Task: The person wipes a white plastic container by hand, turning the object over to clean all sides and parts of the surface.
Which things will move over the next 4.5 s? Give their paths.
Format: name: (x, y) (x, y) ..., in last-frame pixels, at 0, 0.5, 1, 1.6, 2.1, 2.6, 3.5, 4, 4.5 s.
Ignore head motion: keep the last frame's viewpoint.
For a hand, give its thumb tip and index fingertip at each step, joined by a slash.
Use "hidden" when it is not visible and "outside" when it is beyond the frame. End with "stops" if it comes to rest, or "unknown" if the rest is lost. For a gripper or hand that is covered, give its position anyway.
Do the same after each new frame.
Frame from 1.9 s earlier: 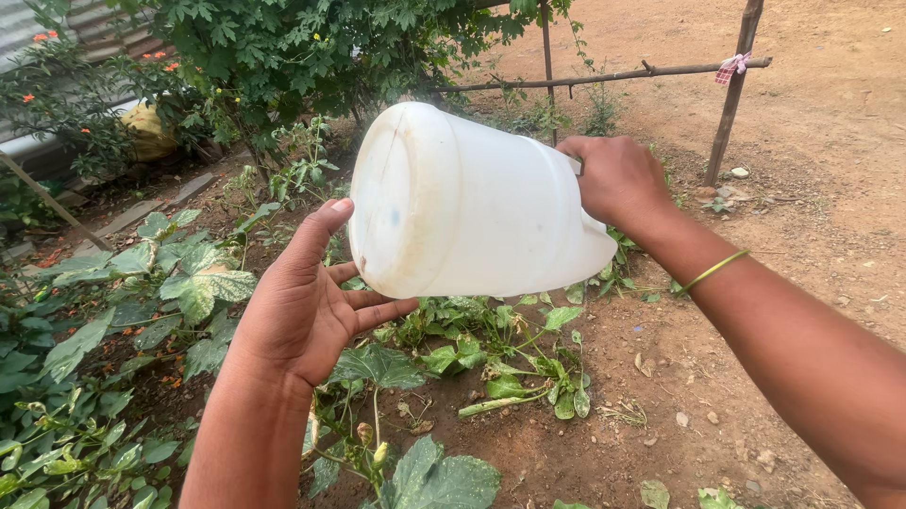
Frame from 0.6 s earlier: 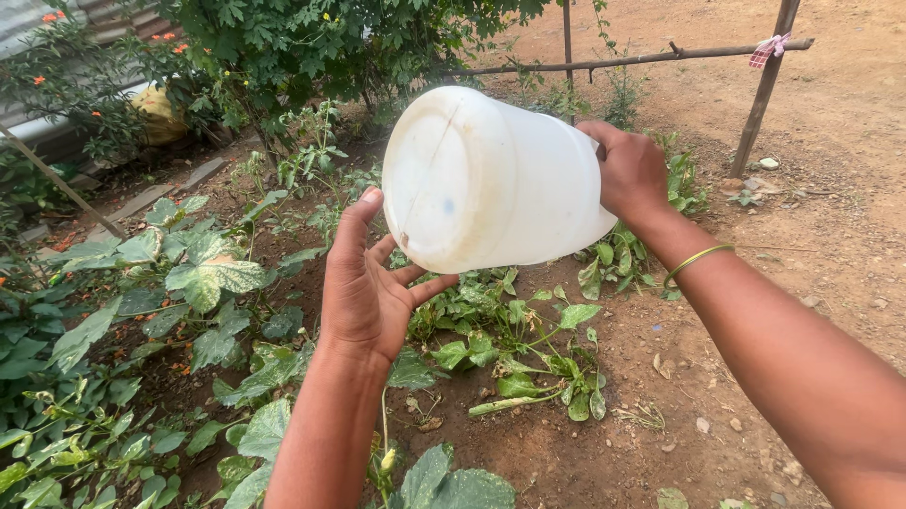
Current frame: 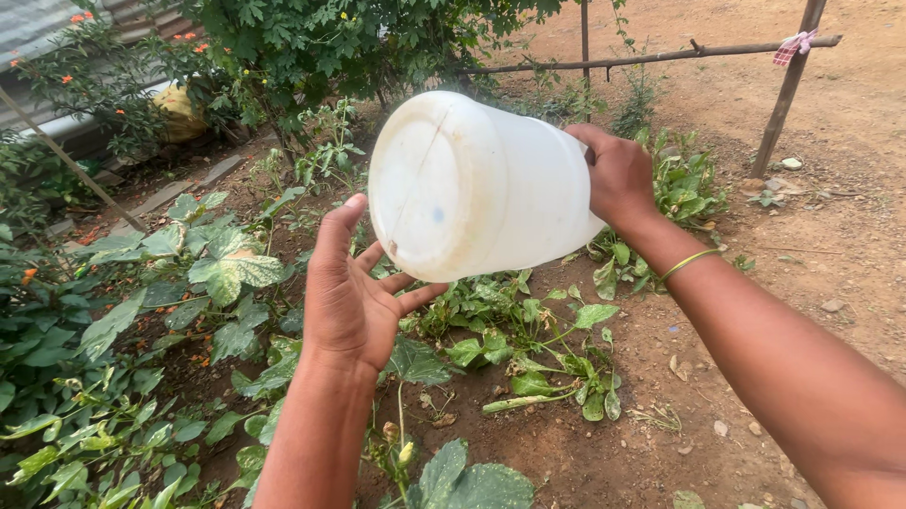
white plastic jug: (481, 188) (409, 204) (356, 219) (357, 217) (417, 205) (487, 201) (520, 202) (491, 198) (441, 221)
left hand: (358, 206)/(357, 200) (265, 219)/(286, 219) (185, 231)/(224, 234) (203, 225)/(236, 237) (280, 215)/(304, 231) (391, 214)/(393, 211) (449, 213)/(442, 208) (413, 210)/(409, 204) (360, 233)/(361, 236)
right hand: (560, 148)/(560, 134) (490, 167)/(493, 150) (441, 188)/(444, 171) (442, 183)/(444, 164) (495, 168)/(499, 151) (563, 161)/(564, 141) (579, 166)/(580, 152) (550, 170)/(555, 156) (502, 186)/(503, 176)

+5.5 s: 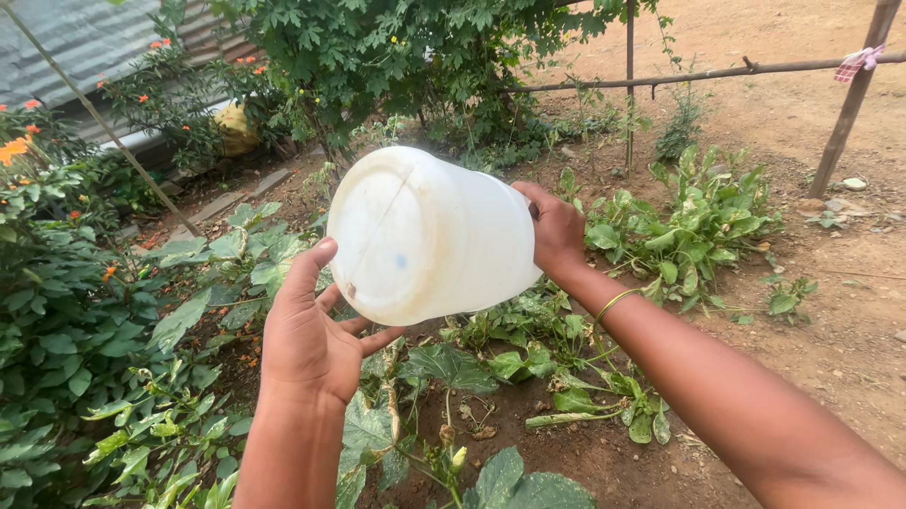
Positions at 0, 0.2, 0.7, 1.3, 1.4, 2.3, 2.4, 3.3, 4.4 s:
white plastic jug: (432, 236) (437, 236) (490, 226) (552, 215) (557, 215) (560, 219) (547, 219) (430, 249) (515, 249)
left hand: (325, 238)/(330, 241) (331, 238)/(336, 238) (406, 226)/(402, 227) (481, 221)/(466, 222) (486, 214)/(468, 220) (484, 222)/(468, 219) (466, 221)/(454, 207) (273, 274)/(301, 249) (397, 263)/(406, 247)
right hand: (506, 206)/(510, 189) (513, 207)/(516, 189) (561, 190)/(565, 173) (626, 175)/(628, 159) (631, 171)/(635, 155) (649, 169)/(650, 154) (635, 174)/(637, 159) (535, 187)/(533, 169) (612, 181)/(609, 161)

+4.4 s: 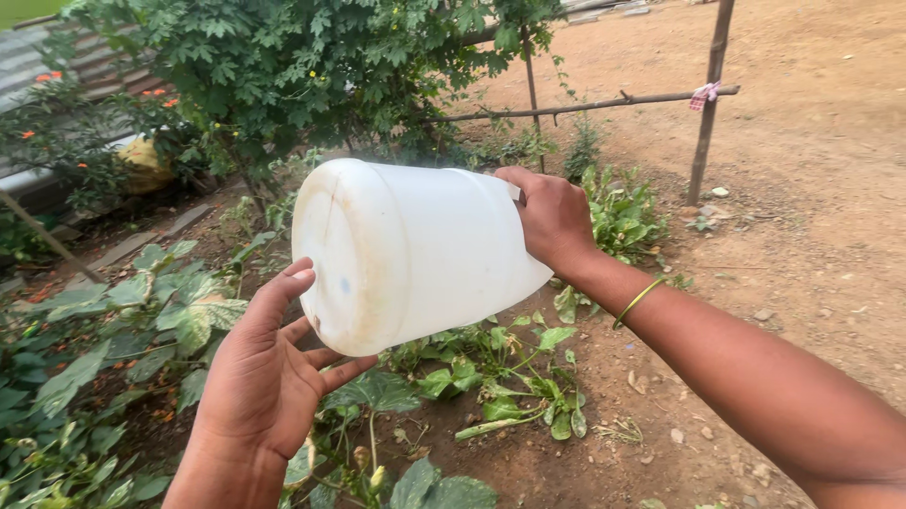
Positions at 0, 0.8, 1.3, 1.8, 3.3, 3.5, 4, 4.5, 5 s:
white plastic jug: (416, 254) (472, 234) (468, 231) (441, 239) (338, 267) (333, 271) (338, 272) (379, 255) (424, 238)
left hand: (297, 271)/(314, 259) (374, 241)/(376, 242) (379, 233)/(366, 249) (338, 244)/(343, 265) outside (118, 285)/(108, 276) unknown
right hand: (499, 192)/(497, 174) (546, 181)/(541, 172) (546, 174)/(540, 160) (512, 179)/(510, 160) (412, 222)/(408, 204) (406, 219)/(403, 203) (416, 219)/(412, 200) (455, 205)/(452, 188) (500, 190)/(500, 172)

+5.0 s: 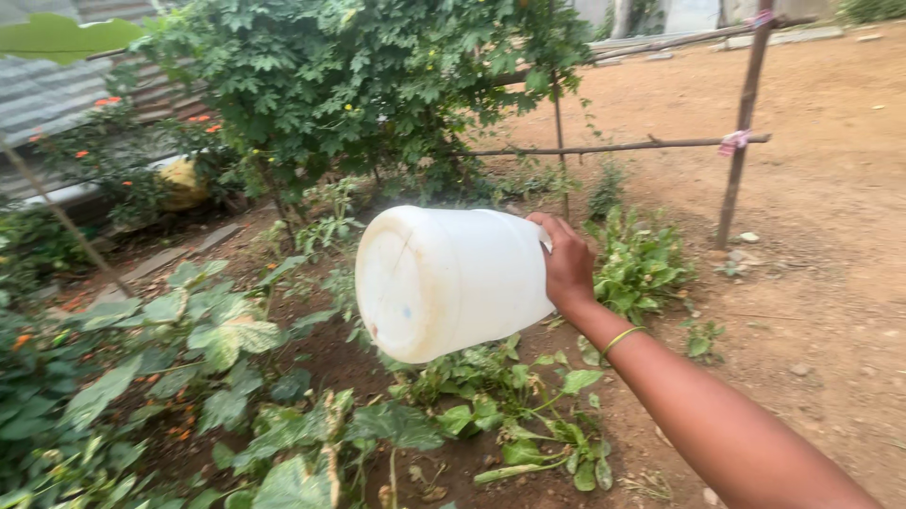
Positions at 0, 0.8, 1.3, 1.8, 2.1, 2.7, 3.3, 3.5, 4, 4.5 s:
white plastic jug: (453, 280) (503, 263) (506, 261) (506, 266) (499, 268) (474, 261) (425, 264) (405, 262) (365, 296) (417, 294)
left hand: outside/(372, 325) (425, 287)/(431, 293) (444, 302)/(444, 294) (461, 310)/(463, 307) (460, 313)/(459, 311) (434, 304)/(434, 305) (340, 298)/(362, 315) (312, 296)/(332, 319) (274, 337)/(288, 362) (320, 331)/(334, 361)
right hand: (531, 236)/(531, 218) (578, 228)/(579, 211) (566, 227)/(570, 214) (563, 241)/(567, 229) (551, 249)/(557, 234) (533, 241)/(534, 228) (497, 236)/(492, 225) (472, 242)/(469, 227) (443, 259)/(440, 244) (487, 258)/(494, 240)

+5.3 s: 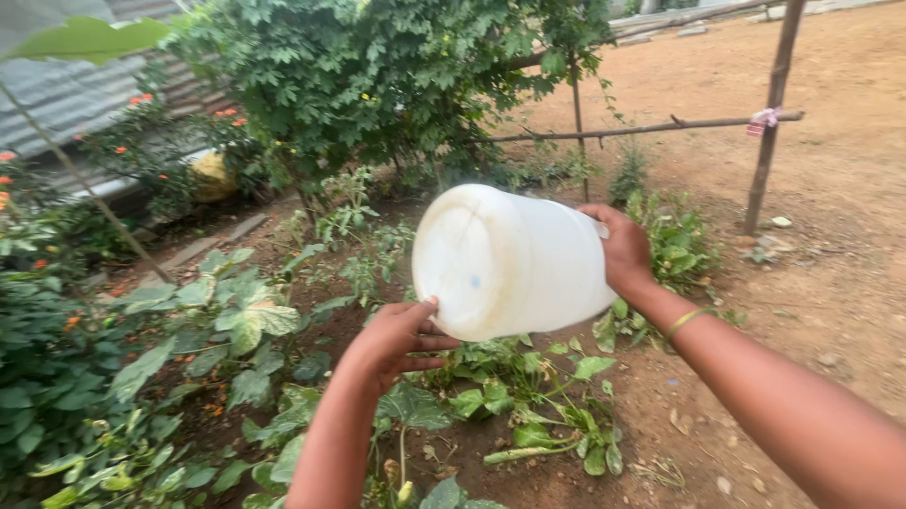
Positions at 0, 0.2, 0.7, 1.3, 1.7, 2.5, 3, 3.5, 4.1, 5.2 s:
white plastic jug: (511, 264) (520, 271) (468, 275) (368, 274) (345, 274) (485, 261) (522, 252) (531, 240) (503, 234) (400, 245)
left hand: (432, 301)/(443, 316) (439, 305)/(450, 321) (382, 310)/(397, 331) (273, 316)/(292, 332) (231, 318)/(257, 332) (395, 299)/(405, 323) (454, 291)/(459, 303) (473, 274)/(475, 277) (438, 264)/(447, 268) (318, 286)/(330, 282)
right hand: (573, 229)/(577, 213) (580, 242)/(587, 226) (530, 256)/(534, 241) (445, 249)/(447, 234) (429, 260)/(432, 245) (556, 235)/(564, 219) (581, 219)/(581, 206) (590, 220)/(595, 204) (562, 218)/(564, 205) (470, 237)/(465, 221)

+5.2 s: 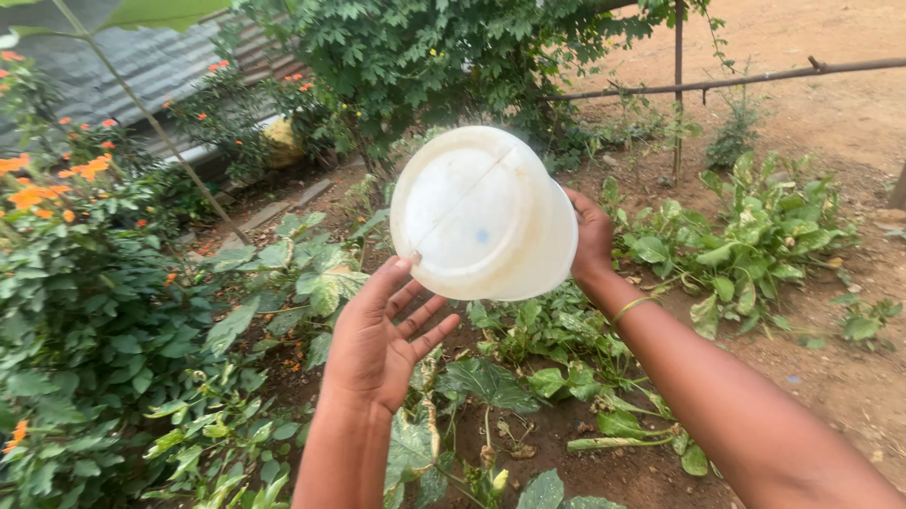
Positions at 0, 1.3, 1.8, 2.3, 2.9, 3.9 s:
white plastic jug: (483, 215) (635, 210) (604, 226) (537, 220) (466, 224) (539, 199)
left hand: (402, 263)/(410, 257) (568, 249)/(547, 250) (524, 253)/(508, 259) (447, 262)/(450, 264) (364, 270)/(374, 269) (467, 248)/(462, 250)
right hand: (557, 207)/(552, 188) (714, 192)/(715, 177) (683, 211)/(695, 192) (614, 205)/(622, 185) (547, 214)/(544, 200) (620, 183)/(619, 164)

